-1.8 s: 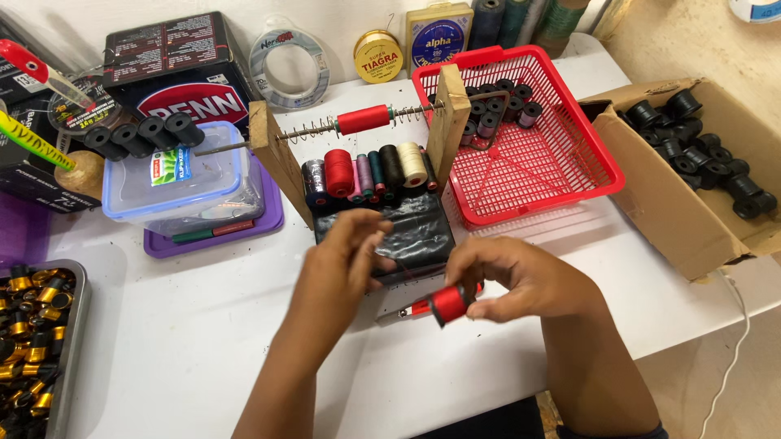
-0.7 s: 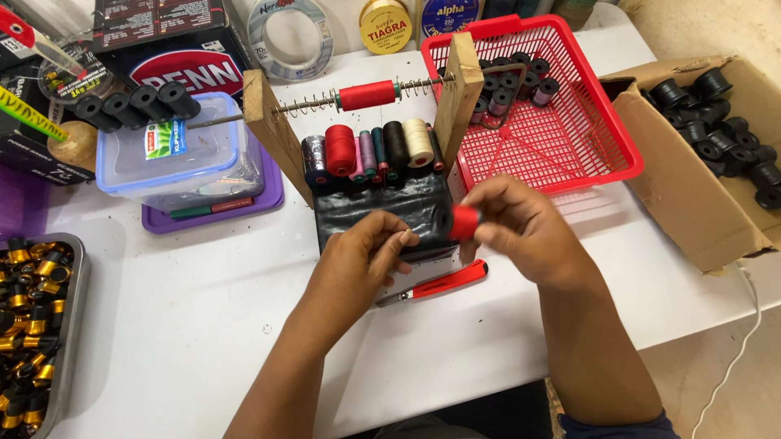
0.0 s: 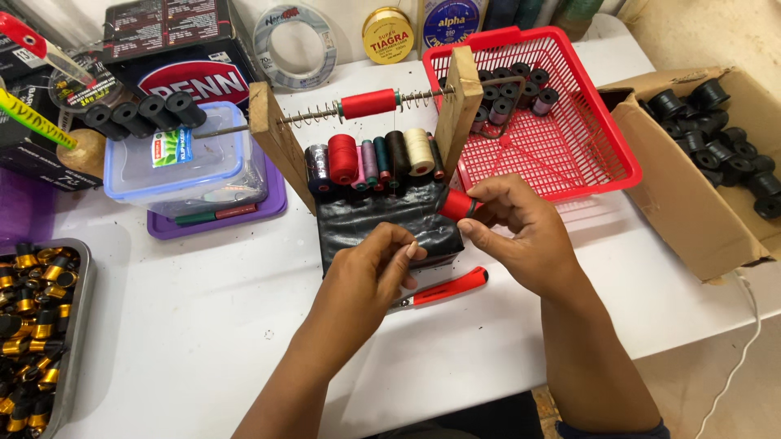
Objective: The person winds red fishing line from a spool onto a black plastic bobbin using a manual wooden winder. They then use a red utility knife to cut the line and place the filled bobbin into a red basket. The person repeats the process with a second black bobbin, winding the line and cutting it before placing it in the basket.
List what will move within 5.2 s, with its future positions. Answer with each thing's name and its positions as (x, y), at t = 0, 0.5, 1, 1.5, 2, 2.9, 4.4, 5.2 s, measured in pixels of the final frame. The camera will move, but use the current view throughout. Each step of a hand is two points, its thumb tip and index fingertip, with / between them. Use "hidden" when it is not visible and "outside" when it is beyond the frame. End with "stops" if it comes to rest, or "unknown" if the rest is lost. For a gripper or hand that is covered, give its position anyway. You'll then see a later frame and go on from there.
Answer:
black bobbin wound with red line: (458, 205) (438, 245) (467, 184) (464, 199) (471, 196) (457, 244) (438, 280) (460, 213)
left hand: (410, 249)/(415, 250) (385, 229)/(389, 228) (395, 266)/(393, 218) (447, 232)/(431, 177) (445, 233)/(449, 230) (409, 214)/(411, 216) (378, 236)/(384, 234) (405, 267)/(406, 273)
right hand: (465, 228)/(472, 194) (447, 264)/(440, 230) (469, 208)/(483, 181) (465, 223)/(479, 190) (478, 220)/(488, 184) (469, 259)/(462, 226) (449, 293)/(443, 265) (464, 237)/(471, 210)

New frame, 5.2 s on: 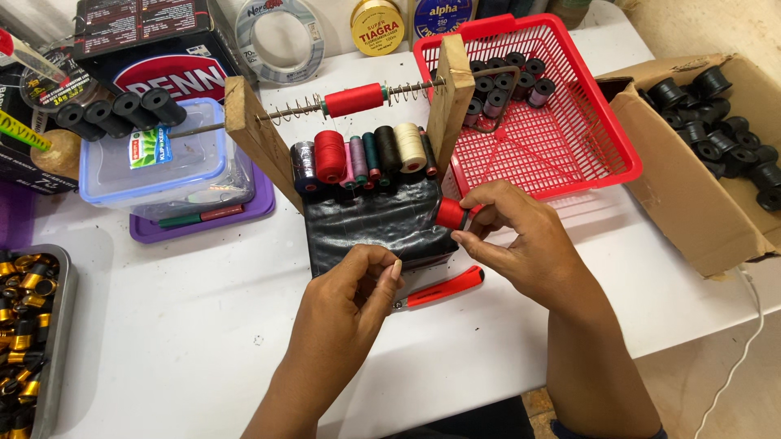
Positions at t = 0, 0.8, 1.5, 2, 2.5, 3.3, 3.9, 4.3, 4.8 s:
black bobbin wound with red line: (453, 215) (452, 208) (431, 271) (411, 268) (414, 240) (405, 254) (401, 256) (405, 263) (394, 263)
left hand: (395, 273)/(396, 278) (408, 263)/(414, 263) (394, 255)/(398, 247) (382, 254)/(387, 248) (389, 255)/(394, 249) (402, 262)/(403, 237) (396, 259)/(404, 248) (401, 264)/(406, 251) (394, 264)/(395, 253)
right hand: (458, 239)/(464, 211) (463, 235)/(470, 199) (450, 286)/(442, 250) (427, 287)/(418, 256) (425, 263)/(422, 234) (416, 271)/(418, 240) (403, 279)/(401, 244) (400, 287)/(401, 249) (396, 291)/(386, 233)

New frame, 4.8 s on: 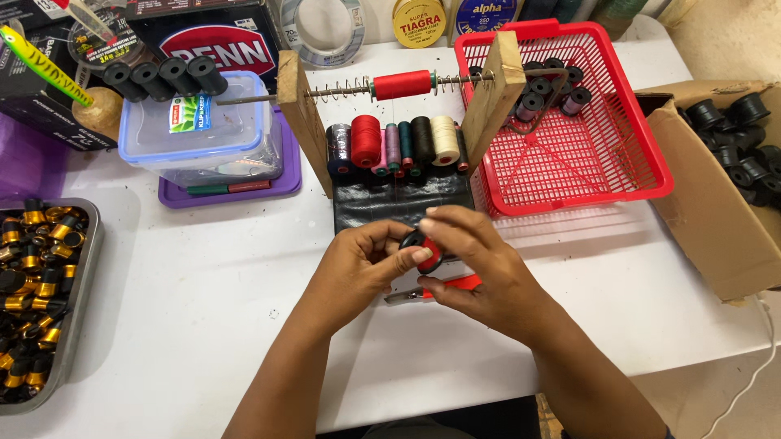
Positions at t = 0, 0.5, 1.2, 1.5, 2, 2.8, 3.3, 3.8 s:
black bobbin wound with red line: (423, 252) (431, 240) (449, 236) (464, 217) (455, 217) (455, 226) (447, 228) (441, 233)
left hand: (424, 253)/(423, 243) (434, 262)/(427, 236) (443, 253)/(438, 234) (444, 253)/(437, 244) (429, 249)/(424, 252) (408, 228)/(419, 247) (411, 227)/(419, 234) (417, 229)/(424, 229)
right hand: (422, 280)/(422, 221) (432, 268)/(434, 222) (452, 261)/(463, 222) (470, 240)/(475, 205) (456, 233)/(465, 204) (450, 243)/(465, 219) (448, 239)/(446, 204) (444, 244)/(438, 214)

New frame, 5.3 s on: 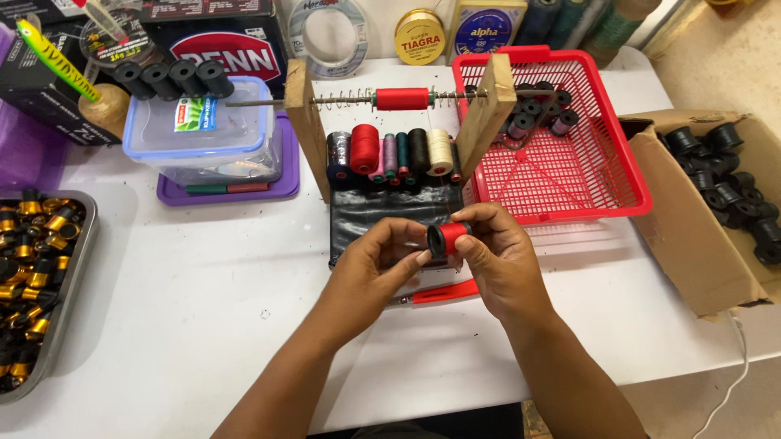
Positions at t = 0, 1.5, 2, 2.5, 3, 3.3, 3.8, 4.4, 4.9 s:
black bobbin wound with red line: (449, 239) (426, 251) (442, 270) (439, 275) (410, 299) (371, 266) (378, 285) (405, 291) (417, 289)
red utility knife: (441, 293) (441, 293) (441, 293) (441, 293) (441, 293) (441, 293) (429, 306) (470, 250) (488, 264)
left hand: (428, 260)/(427, 234) (428, 267)/(418, 233) (439, 285)/(431, 259) (436, 287)/(427, 263) (404, 293)/(402, 287) (376, 293)/(356, 251) (380, 308)/(366, 268) (403, 316)/(390, 274) (413, 297)/(417, 220)
right hand: (460, 237)/(459, 217) (403, 202)/(452, 213) (424, 136)/(475, 175) (414, 148)/(460, 171) outside/(709, 192) (434, 324)/(445, 302) (448, 312)/(447, 309) (484, 259)/(475, 245) (497, 265)/(487, 250)

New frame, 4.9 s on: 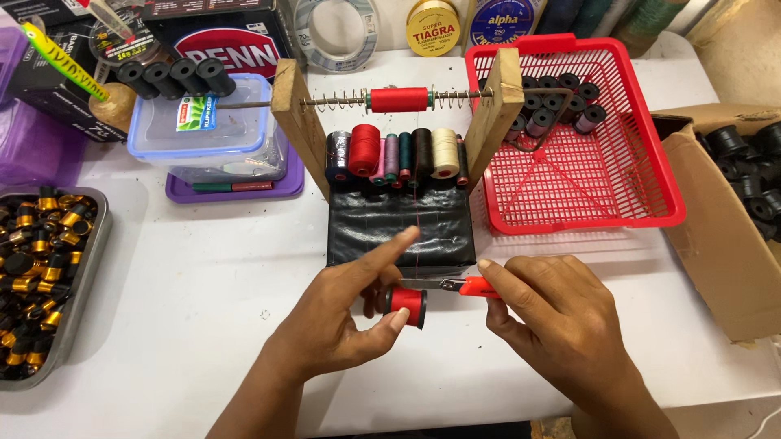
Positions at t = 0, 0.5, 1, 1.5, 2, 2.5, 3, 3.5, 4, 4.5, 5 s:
black bobbin wound with red line: (406, 306) (409, 300) (395, 316) (269, 369) (362, 294) (384, 270) (417, 275) (482, 249) (641, 86) (583, 135) (574, 126)
red utility knife: (480, 287) (487, 283) (525, 238) (536, 216) (438, 231) (397, 229) (414, 229) stops
left hand: (403, 314)/(409, 232) (413, 313)/(420, 280) (402, 314)/(396, 305) (234, 381)/(247, 301) (358, 311)/(336, 242) (397, 292)/(362, 232) (413, 290)/(410, 237) (423, 295)/(398, 226) (425, 303)/(387, 234) (427, 300)/(394, 232) (430, 301)/(402, 236)
right hand: (497, 282)/(484, 266) (495, 281)/(489, 257) (532, 253)/(530, 221) (537, 235)/(549, 207) (464, 246)/(450, 220) (421, 246)/(417, 234) (436, 298)/(432, 251) (494, 274)/(500, 229) (649, 105)/(656, 66) (581, 142)/(586, 124) (574, 129)/(577, 110)

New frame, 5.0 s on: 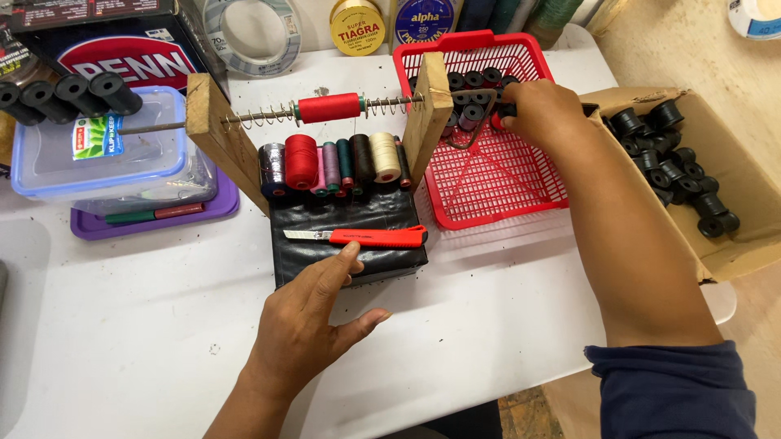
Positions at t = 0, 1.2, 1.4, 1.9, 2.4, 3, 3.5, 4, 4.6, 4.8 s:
black bobbin wound with red line: (502, 117) (460, 130) (454, 124) (490, 128) (460, 133) (489, 117) (497, 112) (479, 116) stops
left hand: (388, 308)/(351, 249) (390, 310)/(358, 250) (390, 311)/(361, 251) (394, 312)/(365, 255) (392, 312)/(365, 253) (394, 310)/(369, 252) (396, 311)/(371, 253) (397, 312)/(370, 257) stops
right hand: (502, 120)/(503, 102) (467, 142)/(462, 121) (453, 142)/(438, 118) (496, 131)/(492, 114) (461, 141)/(461, 121) (484, 126)/(488, 109) (493, 121)/(494, 97) (494, 119)/(490, 111) (515, 100)/(506, 101) (500, 124)/(487, 121)

